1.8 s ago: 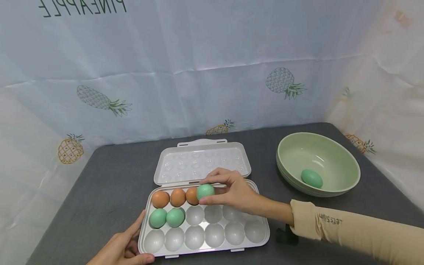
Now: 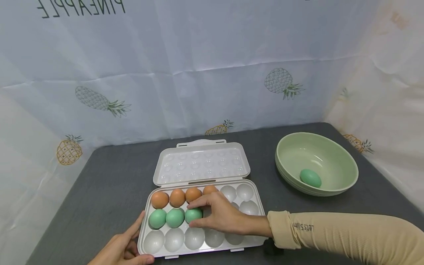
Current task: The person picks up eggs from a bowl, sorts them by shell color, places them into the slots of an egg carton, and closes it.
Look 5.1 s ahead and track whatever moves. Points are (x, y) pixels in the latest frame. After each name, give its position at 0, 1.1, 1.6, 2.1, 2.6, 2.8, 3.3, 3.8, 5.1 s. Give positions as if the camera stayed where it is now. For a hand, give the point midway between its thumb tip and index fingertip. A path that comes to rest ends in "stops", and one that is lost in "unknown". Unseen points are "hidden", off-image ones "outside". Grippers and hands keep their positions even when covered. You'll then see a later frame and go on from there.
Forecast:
green egg: (310, 178) (310, 178) (310, 178) (310, 178) (310, 178) (310, 177) (304, 174) (294, 168) (285, 143)
right hand: (186, 222) (228, 158) (273, 144) (301, 153) (308, 174) (309, 181) (301, 177) (291, 171) (285, 141)

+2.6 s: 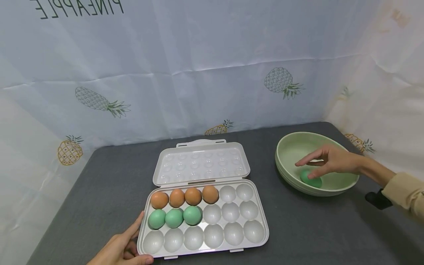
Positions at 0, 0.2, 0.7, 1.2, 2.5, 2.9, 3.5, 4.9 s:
green egg: (310, 178) (310, 178) (303, 175) (294, 168) (284, 143) (272, 146) (229, 187) (213, 213)
right hand: (308, 174) (309, 181) (301, 177) (291, 171) (285, 141) (269, 147) (226, 190) (209, 216)

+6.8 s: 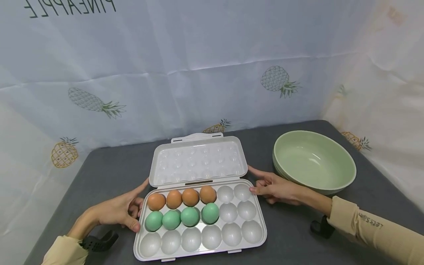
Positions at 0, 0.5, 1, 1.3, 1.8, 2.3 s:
white plastic egg carton lid: (198, 161) (193, 155) (196, 209) (198, 213) (198, 216) (196, 217)
left hand: (143, 202) (140, 203) (137, 215) (137, 238) (140, 263) (143, 262)
right hand: (249, 179) (250, 180) (255, 190) (258, 193) (254, 233) (247, 250)

